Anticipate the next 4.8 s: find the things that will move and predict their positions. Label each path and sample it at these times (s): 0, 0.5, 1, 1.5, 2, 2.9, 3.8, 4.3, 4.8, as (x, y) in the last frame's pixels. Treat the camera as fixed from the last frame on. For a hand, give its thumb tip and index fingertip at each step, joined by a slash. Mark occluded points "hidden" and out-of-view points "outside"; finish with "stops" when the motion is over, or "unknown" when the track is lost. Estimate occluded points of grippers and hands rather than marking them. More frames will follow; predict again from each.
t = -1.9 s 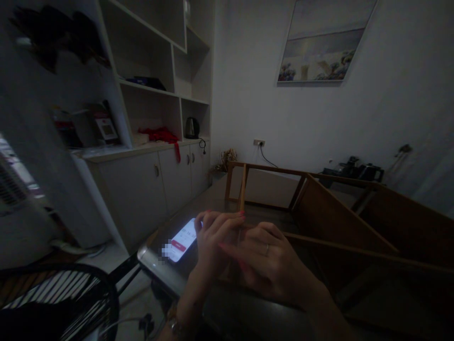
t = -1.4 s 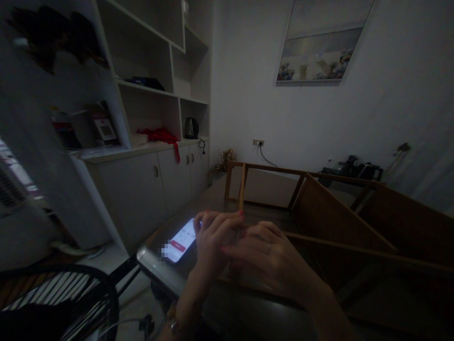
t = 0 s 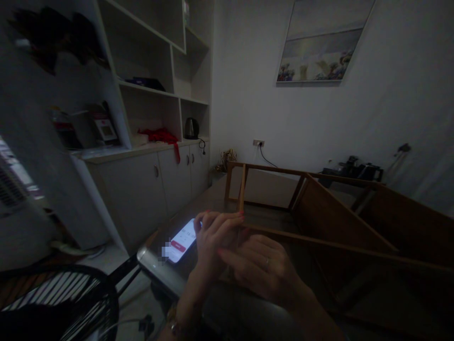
right hand: (233, 264)/(221, 256) (238, 251)/(230, 247) (238, 263)/(227, 248) (228, 252)/(233, 253) (239, 253)/(226, 245) (235, 250)/(236, 244) (235, 250)/(233, 240) stops

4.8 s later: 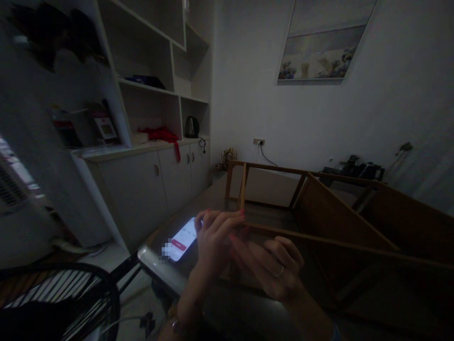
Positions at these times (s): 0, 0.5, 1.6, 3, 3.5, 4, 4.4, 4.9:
left hand: (239, 224)/(244, 221) (242, 225)/(244, 222) (236, 229)/(244, 221) (191, 237)/(181, 223) (198, 232)/(190, 221) (197, 230)/(185, 222) (196, 230)/(183, 223) (195, 232)/(181, 224)

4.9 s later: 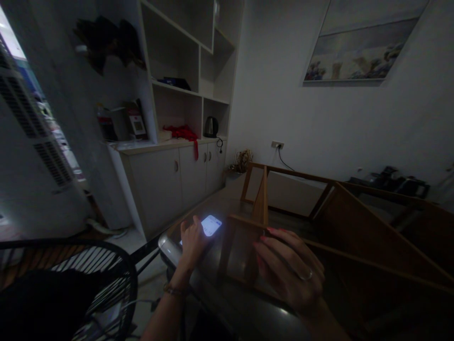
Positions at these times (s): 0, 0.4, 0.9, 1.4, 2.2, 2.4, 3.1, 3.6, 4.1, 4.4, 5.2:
small metal hex key: hidden hidden hidden hidden hidden hidden hidden hidden (267, 261) (263, 251) (262, 247)
left hand: (211, 229)/(199, 220) (211, 230)/(199, 220) (212, 229)/(198, 217) (213, 228)/(205, 218) (250, 228)/(264, 222) (251, 239)/(267, 225) (266, 232)/(270, 224) (267, 230)/(270, 225) stops
right hand: (261, 252)/(255, 248) (260, 251)/(256, 247) (260, 252)/(255, 248) (262, 252)/(256, 248) (262, 254)/(257, 248) (262, 254)/(257, 248) (264, 252)/(258, 246) (263, 252)/(258, 247) (261, 257)/(255, 255) (261, 255)/(264, 250) (268, 258)/(254, 248)

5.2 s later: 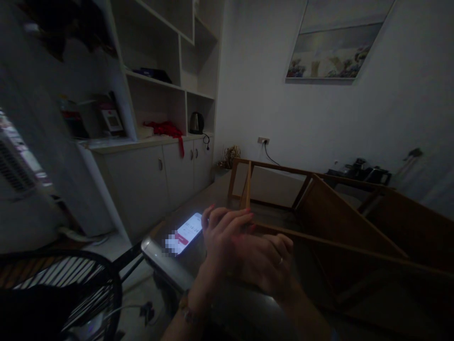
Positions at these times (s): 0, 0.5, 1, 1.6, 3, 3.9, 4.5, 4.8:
right hand: (247, 249)/(234, 241) (235, 246)/(231, 251) (245, 251)/(239, 249) (236, 248)/(234, 244) (250, 252)/(241, 243) (234, 249)/(235, 245) (243, 252)/(233, 242) (245, 258)/(234, 248)

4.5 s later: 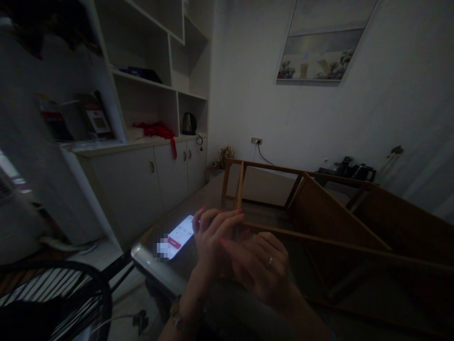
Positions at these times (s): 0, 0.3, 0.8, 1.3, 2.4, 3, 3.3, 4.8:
right hand: (234, 254)/(223, 245) (235, 261)/(225, 250) (237, 259)/(232, 254) (238, 257)/(227, 246) (234, 262)/(226, 253) (235, 257)/(221, 247) (235, 258)/(216, 248) (234, 258)/(227, 249)

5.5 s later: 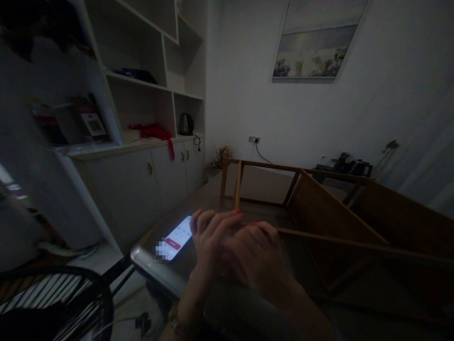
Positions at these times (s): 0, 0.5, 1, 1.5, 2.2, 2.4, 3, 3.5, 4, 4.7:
right hand: (227, 248)/(224, 247) (230, 250)/(231, 250) (226, 252)/(216, 246) (226, 256)/(225, 257) (235, 255)/(227, 255) (230, 257)/(228, 256) (234, 244)/(239, 246) (234, 244)/(244, 252) (231, 250)/(221, 254) (231, 258)/(224, 252)

